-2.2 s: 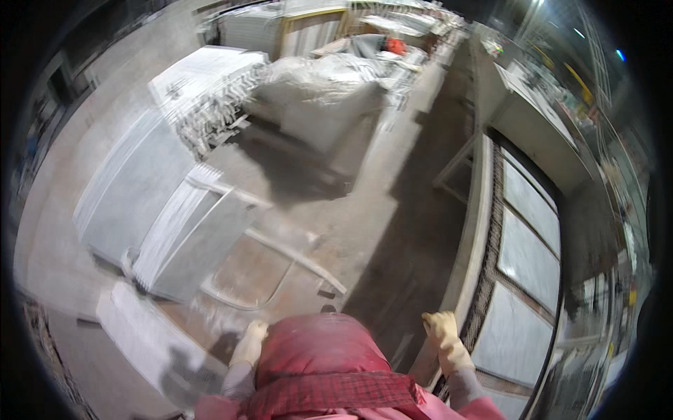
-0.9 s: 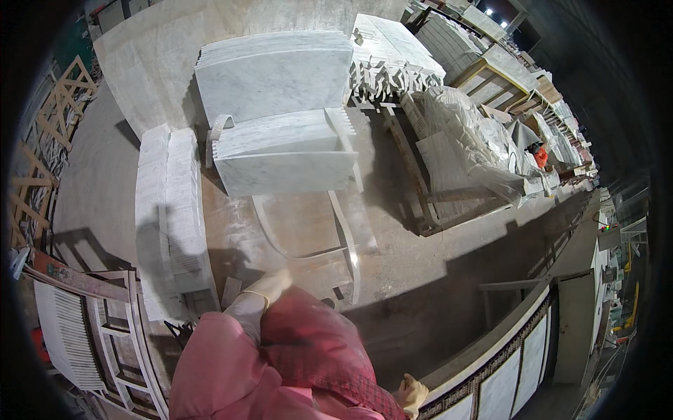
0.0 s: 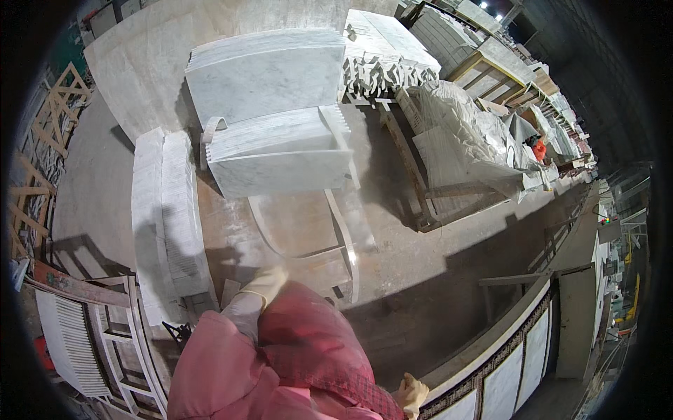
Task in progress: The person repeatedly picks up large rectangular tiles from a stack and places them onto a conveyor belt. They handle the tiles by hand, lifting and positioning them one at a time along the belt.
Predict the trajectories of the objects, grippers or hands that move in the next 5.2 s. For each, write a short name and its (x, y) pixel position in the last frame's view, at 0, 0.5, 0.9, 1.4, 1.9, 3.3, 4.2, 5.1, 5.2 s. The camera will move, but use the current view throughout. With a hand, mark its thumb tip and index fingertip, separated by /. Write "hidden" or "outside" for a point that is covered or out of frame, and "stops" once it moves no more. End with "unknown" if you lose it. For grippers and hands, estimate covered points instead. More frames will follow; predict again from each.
right hand: (403, 382)/(406, 376) (402, 382)/(405, 377) (403, 380)/(406, 374) (404, 380)/(407, 375) (404, 380)/(406, 375) (407, 377)/(410, 372) (407, 380)/(408, 375) (410, 370)/(412, 366) (410, 369)/(412, 365)

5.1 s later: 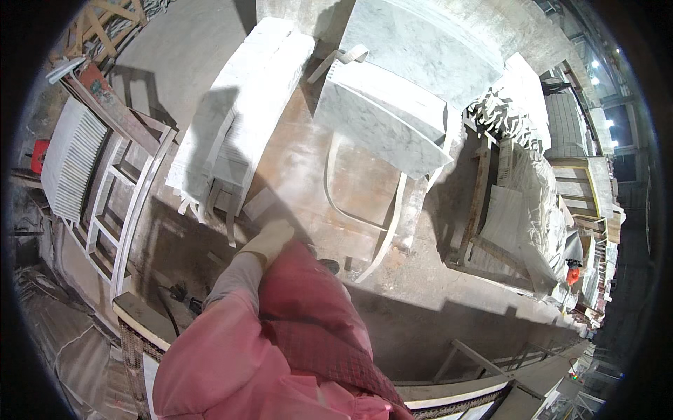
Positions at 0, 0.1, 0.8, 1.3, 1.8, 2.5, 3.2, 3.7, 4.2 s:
left hand: (290, 232)/(288, 232) (292, 229)/(289, 229) (292, 228)/(297, 225) (310, 222)/(304, 221) (314, 222)/(305, 221) (313, 218)/(305, 219) (309, 217)/(301, 215) (311, 218)/(302, 215) (315, 219)/(304, 219)

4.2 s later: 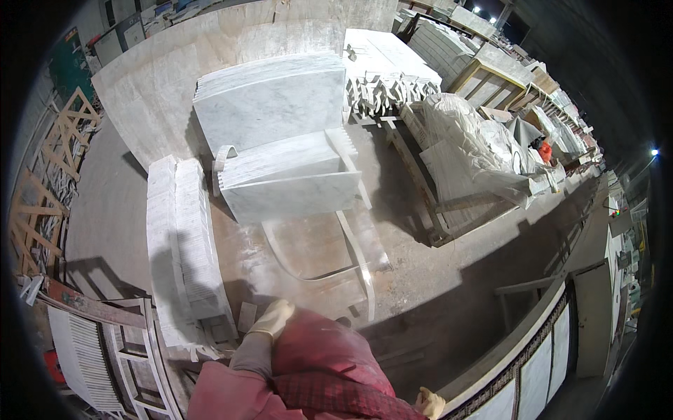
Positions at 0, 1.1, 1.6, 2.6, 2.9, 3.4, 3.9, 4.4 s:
white marble tile: (293, 196) (293, 196) (301, 196) (302, 217) (307, 225) (367, 293) (436, 339) (451, 367)
left hand: (292, 302)/(286, 306) (296, 274)/(290, 274) (290, 192)/(285, 182) (280, 216)/(275, 215) (283, 232)/(277, 232) (343, 290)/(336, 290) (431, 330)/(427, 327) (405, 368)/(402, 353)
right hand: (423, 390)/(424, 390) (401, 409)/(402, 405) outside (381, 396)/(374, 398) (381, 393)/(373, 394) (361, 338)/(352, 335) (406, 335)/(396, 327) (458, 346)/(457, 344)

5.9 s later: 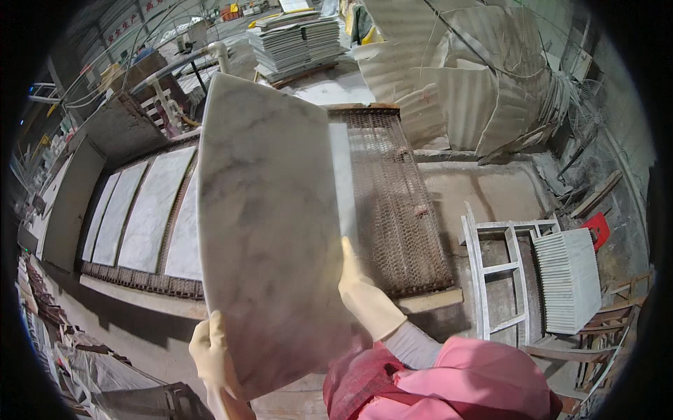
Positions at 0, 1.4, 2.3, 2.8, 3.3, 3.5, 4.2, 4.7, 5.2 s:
white marble tile: (276, 226) (407, 193) (409, 203) (396, 196) (338, 232) (338, 232) hidden hidden hidden
left hand: (213, 313)/(222, 324) (370, 221)/(368, 230) (301, 303)/(308, 294) (238, 349)/(243, 342) (270, 395)/(274, 391) (296, 419)/(299, 416) (274, 410)/(280, 407) (238, 402)/(242, 398) (231, 408)/(235, 405)
right hand: (351, 251)/(335, 250) (456, 202)/(458, 206) (448, 202)/(457, 204) (420, 206)/(427, 194) (295, 221)/(290, 213) (229, 254)/(221, 250) (158, 341)/(154, 346) (133, 343)/(134, 347) (130, 382)/(135, 384)

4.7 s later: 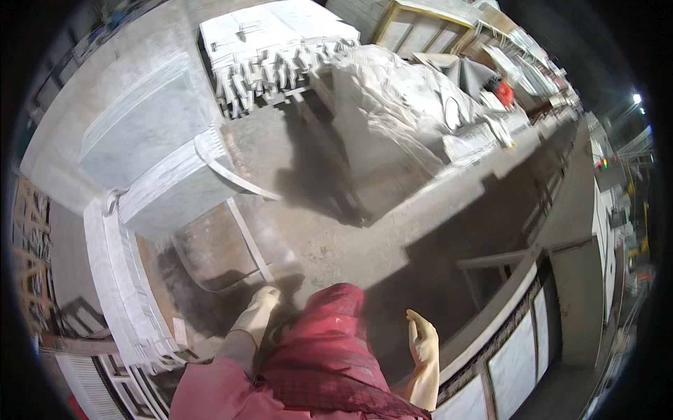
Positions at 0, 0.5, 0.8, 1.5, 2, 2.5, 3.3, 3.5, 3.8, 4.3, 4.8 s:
white marble tile: (147, 131) (147, 131) (147, 131) (147, 131) (147, 131) (147, 131) (147, 131) (147, 131) (147, 131) (146, 142) (146, 145)
white foam spacer strip: (231, 176) (231, 176) (231, 176) hidden hidden (255, 141) (250, 141) (225, 128) stops
left hand: (275, 291)/(277, 294) (285, 267)/(284, 270) (281, 225)/(282, 227) (246, 194)/(248, 199) (233, 190)/(226, 206) (230, 166)/(231, 173) (244, 149)/(252, 156) (192, 145)/(198, 147) (106, 158)/(101, 173) (87, 168)/(83, 188) (87, 175)/(82, 192)
right hand: (412, 321)/(410, 312) (401, 239)/(396, 234) (360, 160)/(352, 158) (279, 123)/(273, 127) (289, 97)/(285, 102) (264, 103)/(261, 108) (191, 77)/(182, 82) (152, 88)/(146, 89) (146, 98)/(133, 97) stops

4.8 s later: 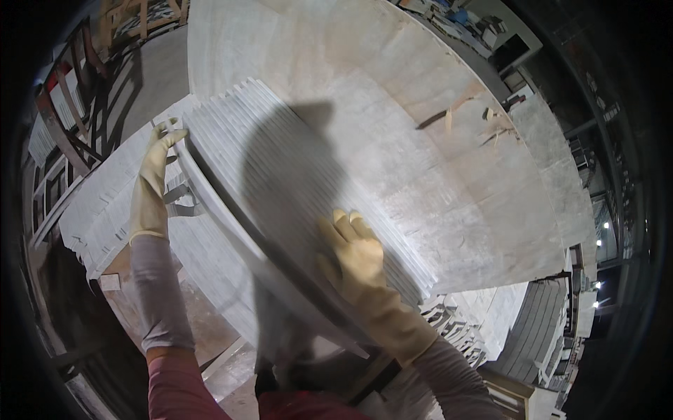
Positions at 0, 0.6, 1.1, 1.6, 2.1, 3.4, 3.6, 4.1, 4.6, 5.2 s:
white marble tile: (252, 262) (237, 280) (232, 291) (226, 294) (156, 367) (209, 310) (208, 304) (212, 303) (205, 297) (205, 297)
left hand: (184, 132)/(171, 121) (182, 204)/(168, 200) (191, 262)/(188, 258) (191, 297)/(194, 293) (125, 373)/(128, 370) (207, 317)/(202, 312) (214, 315)/(211, 312) (225, 308)/(222, 305) (216, 262)/(212, 258) (253, 191)/(239, 169)
right hand: (327, 255)/(326, 220) (316, 250)/(320, 217) (313, 246)/(319, 213) (326, 252)/(329, 215) (326, 246)/(330, 211) (339, 250)/(337, 219) (337, 251)/(335, 219) (342, 250)/(340, 218) (330, 250)/(333, 215) (323, 247)/(325, 215)

